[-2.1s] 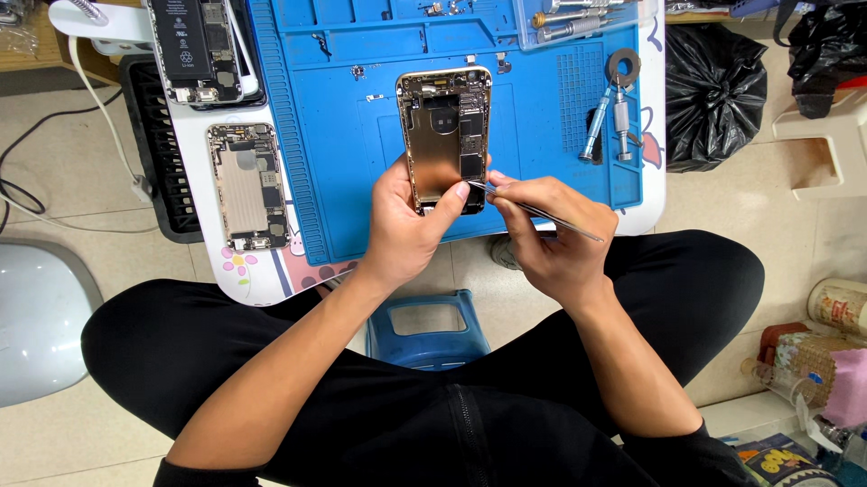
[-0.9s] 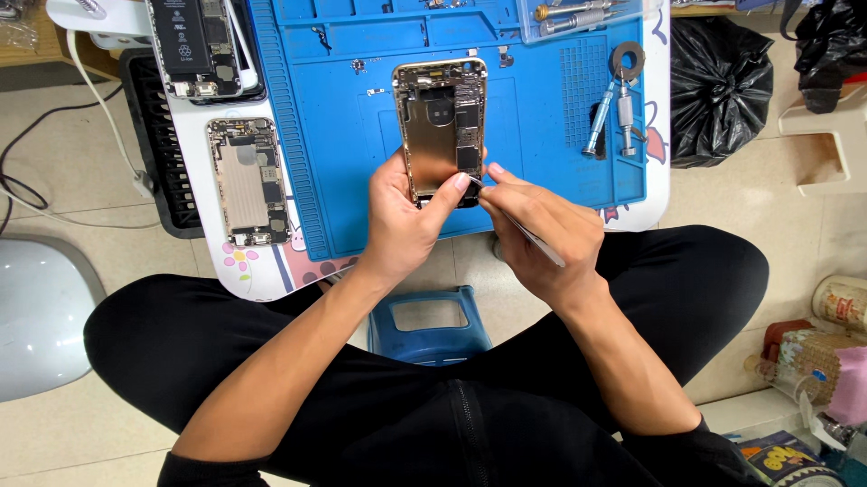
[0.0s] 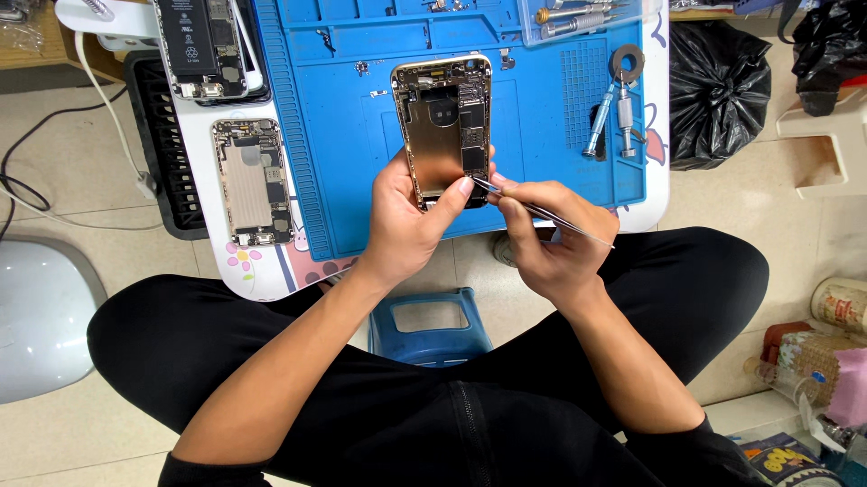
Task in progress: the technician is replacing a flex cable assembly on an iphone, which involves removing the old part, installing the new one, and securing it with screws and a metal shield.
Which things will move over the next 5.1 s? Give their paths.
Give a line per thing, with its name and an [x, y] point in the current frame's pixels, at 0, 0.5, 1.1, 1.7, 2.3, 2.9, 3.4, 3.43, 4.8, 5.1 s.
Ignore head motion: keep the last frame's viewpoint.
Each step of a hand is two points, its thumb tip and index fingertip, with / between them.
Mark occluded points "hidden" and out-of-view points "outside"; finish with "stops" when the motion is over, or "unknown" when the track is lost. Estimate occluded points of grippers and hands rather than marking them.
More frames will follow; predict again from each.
curved metal tweezers: [543, 212] [546, 211] [542, 214] [541, 216] [544, 214] [541, 218] [526, 213] [526, 211] [525, 219] [522, 231]
right hand: [501, 194]/[502, 195] [502, 192]/[503, 192] [499, 194]/[502, 198] [498, 198]/[497, 198] [500, 196]/[499, 199] [496, 195]/[494, 198] [492, 188]/[484, 193] [492, 187]/[485, 193] [491, 193]/[484, 194] [486, 200]/[480, 204]

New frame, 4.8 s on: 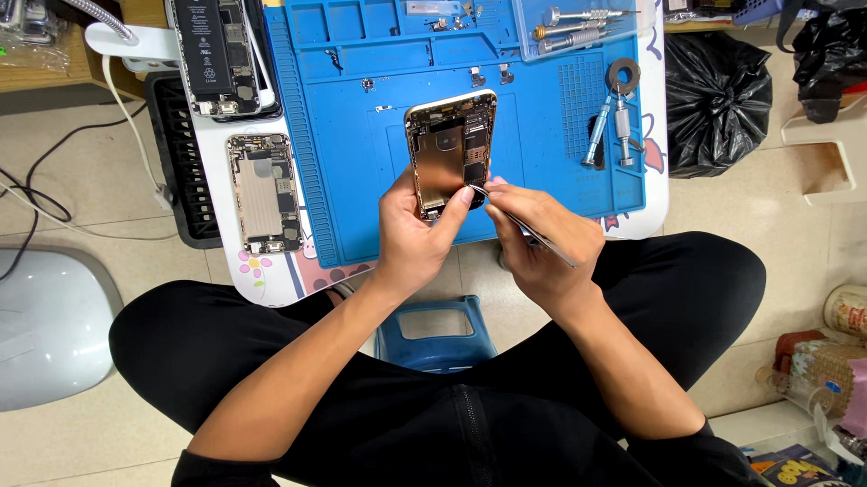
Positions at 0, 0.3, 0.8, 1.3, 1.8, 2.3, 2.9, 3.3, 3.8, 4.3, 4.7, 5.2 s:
curved metal tweezers: [524, 226] [521, 237] [528, 224] [534, 231] [535, 234] [536, 234] [578, 209] [570, 144] [560, 143] [548, 139] stops
left hand: [473, 187]/[472, 179] [467, 190]/[466, 184] [466, 190]/[466, 182] [476, 195]/[472, 185] [475, 200]/[473, 189] [475, 200]/[473, 189] [469, 190]/[461, 178] [458, 203]/[429, 149] [443, 208]/[433, 148] [444, 207]/[421, 152] [440, 221]/[433, 197] [439, 222]/[433, 203]
right hand: [491, 201]/[485, 202] [486, 207]/[481, 211] [489, 198]/[483, 203] [495, 204]/[488, 212] [495, 205]/[488, 213] [494, 207]/[488, 213] [519, 183]/[519, 178] [549, 137]/[568, 108] [525, 163]/[548, 113] [524, 160]/[541, 115] [510, 159]/[505, 147] [460, 197]/[454, 202]

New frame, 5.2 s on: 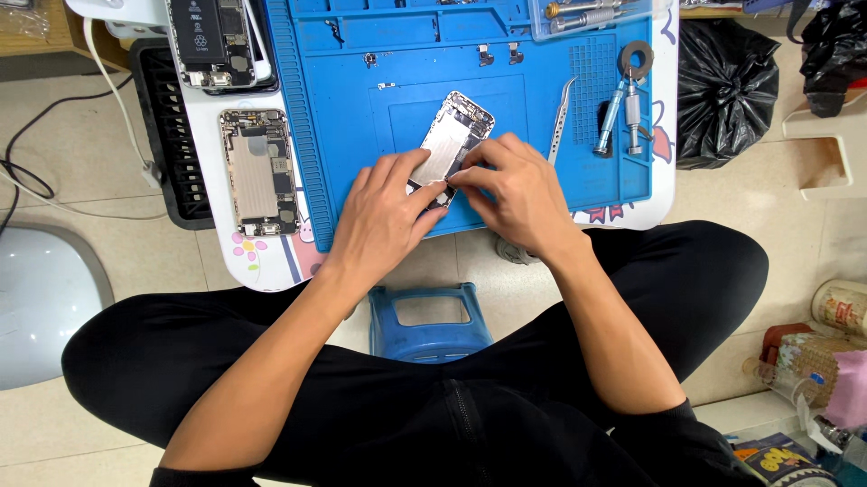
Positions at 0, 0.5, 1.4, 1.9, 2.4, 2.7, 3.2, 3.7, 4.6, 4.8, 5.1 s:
curved metal tweezers: [559, 123] [559, 123] [559, 123] [559, 123] [560, 134] [547, 125] [516, 142] [484, 161] stops
right hand: [465, 182]/[459, 187] [466, 185]/[462, 194] [460, 183]/[470, 193] [469, 182]/[471, 184] [558, 116]/[569, 131] [533, 118]/[564, 117] [495, 147]/[491, 157] [467, 166]/[465, 164] stops

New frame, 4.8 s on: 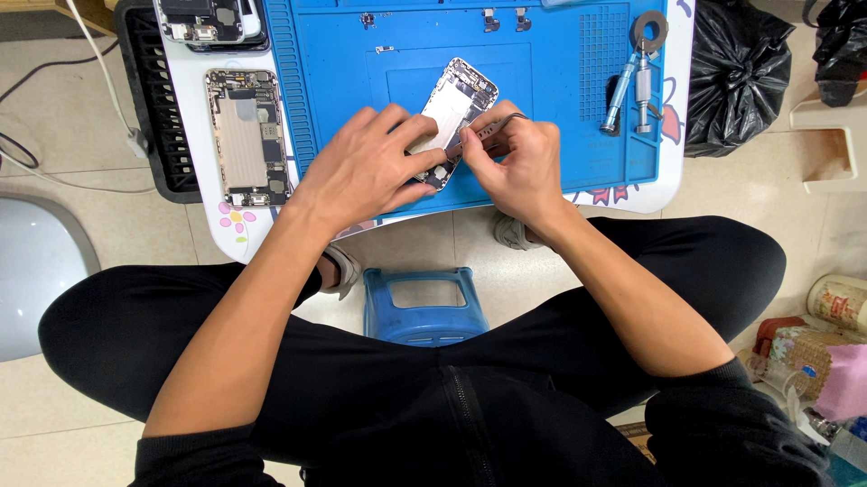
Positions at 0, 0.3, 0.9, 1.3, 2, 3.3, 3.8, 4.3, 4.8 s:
curved metal tweezers: [489, 131] [490, 131] [487, 134] [481, 141] [479, 147] [480, 149] [478, 168] [483, 170] [475, 182]
right hand: [465, 131]/[468, 136] [467, 129]/[470, 136] [462, 131]/[469, 137] [458, 137]/[464, 140] [458, 144]/[462, 148] [456, 146]/[461, 148] [457, 156]/[459, 161] [460, 157]/[463, 162] [453, 164]/[454, 170]

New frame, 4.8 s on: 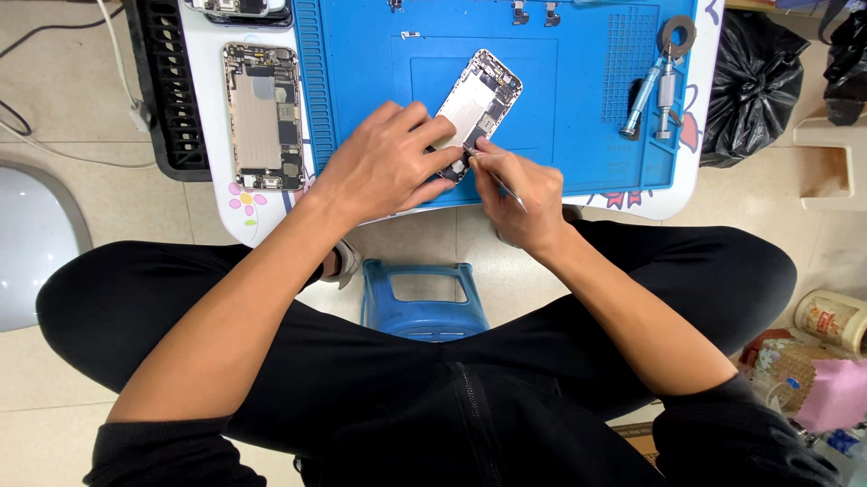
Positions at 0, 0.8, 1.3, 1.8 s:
curved metal tweezers: [496, 179] [529, 144] [622, 100] [613, 105]
left hand: [454, 179]/[449, 156] [450, 181]/[449, 158] [453, 179]/[464, 132] [483, 190]/[478, 164]
right hand: [473, 159]/[474, 165] [501, 131]/[502, 135] [599, 95]/[629, 117] [595, 120]/[618, 115]

